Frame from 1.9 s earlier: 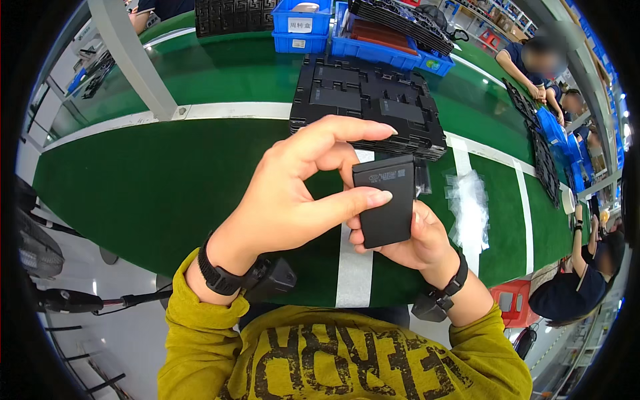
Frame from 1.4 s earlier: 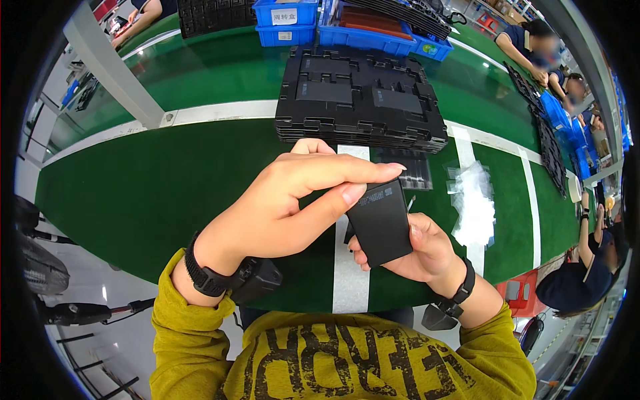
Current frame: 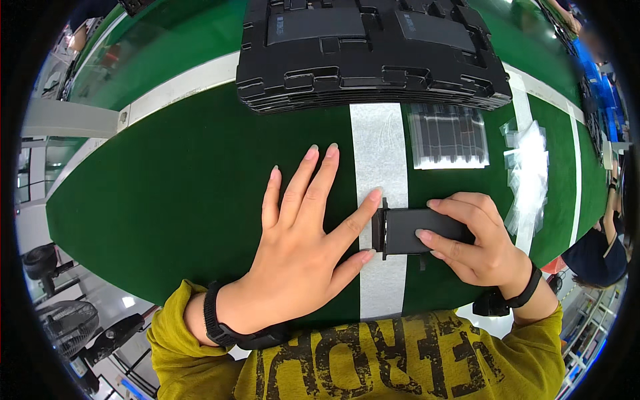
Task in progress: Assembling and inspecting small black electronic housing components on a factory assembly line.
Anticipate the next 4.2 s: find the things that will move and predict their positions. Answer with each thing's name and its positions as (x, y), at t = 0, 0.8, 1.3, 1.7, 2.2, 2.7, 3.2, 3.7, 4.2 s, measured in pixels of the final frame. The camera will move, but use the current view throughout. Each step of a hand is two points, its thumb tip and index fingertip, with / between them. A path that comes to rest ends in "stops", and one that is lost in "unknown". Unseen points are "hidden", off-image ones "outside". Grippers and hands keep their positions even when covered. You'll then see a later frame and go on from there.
flat black rectangular battery: (428, 230) (427, 229) (427, 230) (426, 227) (425, 229) (427, 228) (430, 241) (431, 243) (546, 347)
clear plastic backing film: hidden hidden hidden hidden hidden (394, 245) (516, 201) hidden hidden
right hand: (440, 251)/(426, 234) (441, 248)/(426, 232) (440, 247)/(426, 230) (444, 246)/(426, 229) (440, 250)/(425, 227) (450, 249)/(439, 228) (525, 193)/(528, 182) (443, 237)/(452, 223) (546, 259)/(456, 172)

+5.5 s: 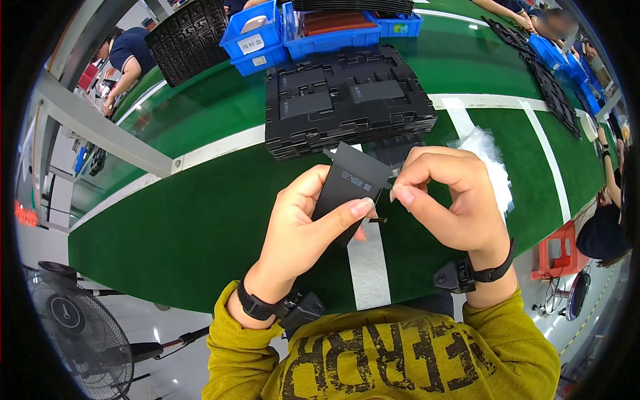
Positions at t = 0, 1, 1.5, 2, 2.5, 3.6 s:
flat black rectangular battery: (350, 198) (359, 210) (365, 224) (345, 187) (325, 181) (349, 201)
black adhesive tape strip: (362, 161) (364, 174) (372, 191) (349, 144) (322, 135) (322, 176)
left hand: (365, 203)/(361, 184) (358, 208)/(367, 197) (362, 227)/(370, 218) (350, 178)/(353, 168) (334, 173)/(337, 162) (335, 192)/(341, 156)
right hand: (401, 193)/(406, 196) (392, 209)/(395, 211) (389, 227)/(398, 224) (399, 172)/(375, 162) (376, 173)/(370, 147) (366, 204)/(359, 199)

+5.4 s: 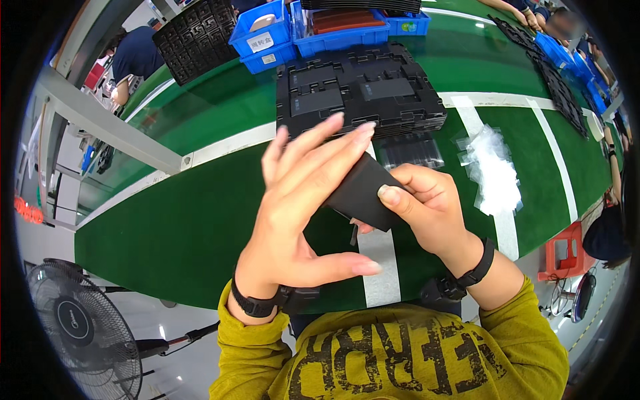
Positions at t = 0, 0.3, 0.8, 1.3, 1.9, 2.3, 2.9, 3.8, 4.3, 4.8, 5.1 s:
flat black rectangular battery: (367, 192) (369, 187) (390, 167) (375, 185) (372, 225) (347, 187) (354, 180) (367, 43) (382, 63) (377, 67) (373, 65)
left hand: (373, 286)/(366, 135) (376, 236)/(355, 137) (343, 233)/(316, 156) (393, 254)/(363, 147) (366, 232)/(341, 156) (342, 186)/(335, 145) (353, 186)/(313, 140) (338, 154)/(338, 134) (309, 132)/(309, 128) (303, 130)/(299, 123) (311, 121)/(296, 112)
right hand: (385, 189)/(369, 194) (382, 186)/(369, 189) (406, 163)/(386, 166) (388, 178)/(372, 183) (379, 200)/(348, 233) (365, 204)/(360, 191) (373, 191)/(367, 189) (402, 63)/(398, 59) (397, 53)/(398, 57) (396, 62)/(400, 62) (391, 71)/(395, 65)

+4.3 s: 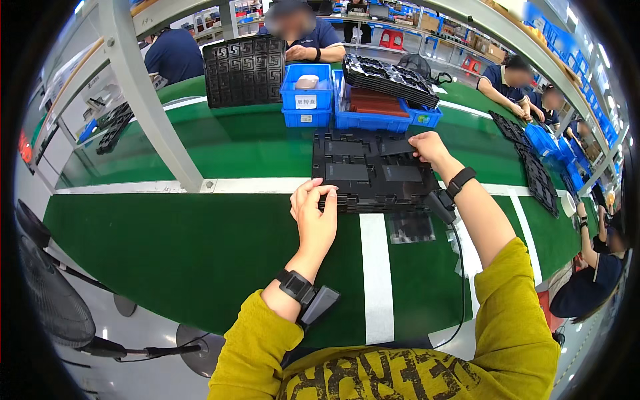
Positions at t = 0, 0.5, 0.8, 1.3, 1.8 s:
left hand: (332, 194)/(332, 190) (326, 190)/(323, 183) (335, 185)/(320, 172) (310, 177)/(302, 169) (305, 187)/(300, 178)
right hand: (408, 139)/(407, 142) (407, 147)/(409, 147) (403, 155)/(406, 150) outside (509, 213)/(499, 200)

